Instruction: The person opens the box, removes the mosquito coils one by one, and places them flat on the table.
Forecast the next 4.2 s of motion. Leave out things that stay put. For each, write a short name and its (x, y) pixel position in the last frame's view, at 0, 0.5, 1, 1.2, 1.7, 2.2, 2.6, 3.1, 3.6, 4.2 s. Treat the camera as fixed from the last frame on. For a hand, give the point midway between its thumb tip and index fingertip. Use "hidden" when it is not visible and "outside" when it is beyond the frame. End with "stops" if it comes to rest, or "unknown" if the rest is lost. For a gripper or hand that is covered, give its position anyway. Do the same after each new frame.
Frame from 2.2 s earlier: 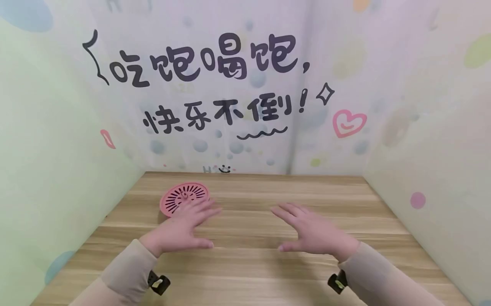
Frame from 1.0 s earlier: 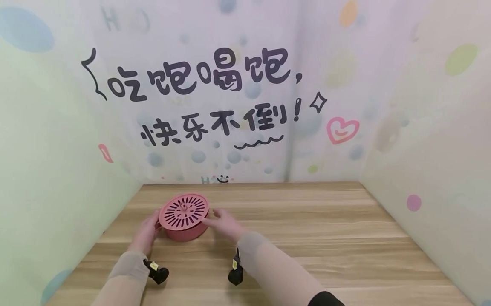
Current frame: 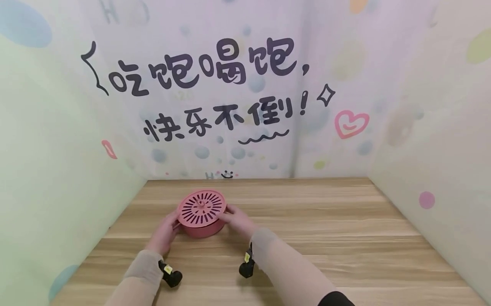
pink slotted lid: (201, 207) (224, 206) (246, 208) (252, 208) (261, 213) (263, 218) stops
round pink box: (202, 217) (225, 217) (246, 218) (252, 218) (261, 224) (263, 229) stops
left hand: (182, 208) (205, 210) (226, 212) (232, 213) (240, 217) (242, 223) (238, 219) (262, 210) stops
right hand: (218, 209) (242, 208) (263, 209) (269, 211) (278, 217) (282, 221) stops

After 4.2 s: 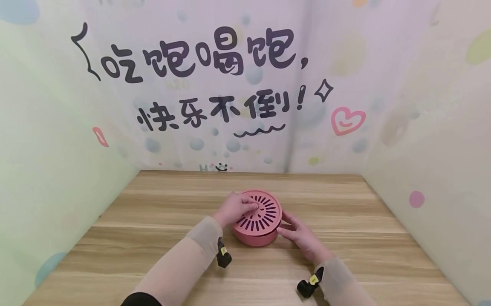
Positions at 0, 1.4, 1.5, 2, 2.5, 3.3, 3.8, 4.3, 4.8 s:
pink slotted lid: (257, 212) (189, 207) (187, 209) (184, 214) stops
left hand: (257, 206) (189, 199) (187, 201) (186, 207) (185, 209) (209, 200) (236, 216) (237, 218) (233, 220)

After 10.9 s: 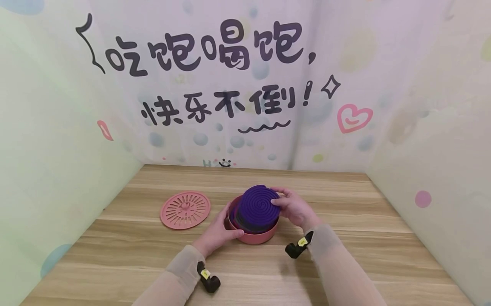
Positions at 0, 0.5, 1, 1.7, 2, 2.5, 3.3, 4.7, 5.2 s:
purple mosquito coil: (260, 206) (274, 189) (284, 184) (288, 195) (288, 196) stops
right hand: (269, 196) (285, 184) (293, 183) (299, 194) (299, 195) (297, 196) (298, 197) (309, 200) (303, 201)

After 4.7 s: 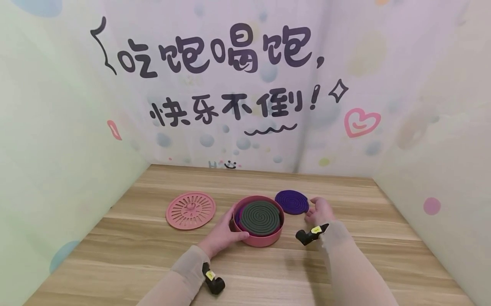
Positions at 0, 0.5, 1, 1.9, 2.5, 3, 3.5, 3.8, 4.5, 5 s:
right hand: (315, 204) (309, 204) (286, 200) (265, 202) stops

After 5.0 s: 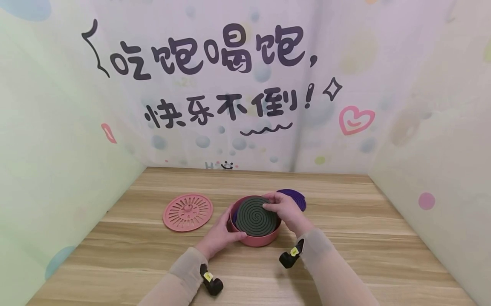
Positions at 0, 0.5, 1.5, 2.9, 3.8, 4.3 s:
dark green mosquito coil: (258, 216) (257, 216) (266, 207) (319, 201) (325, 205) (324, 206)
right hand: (261, 202) (262, 203) (275, 197) (331, 200) (338, 204) (336, 204)

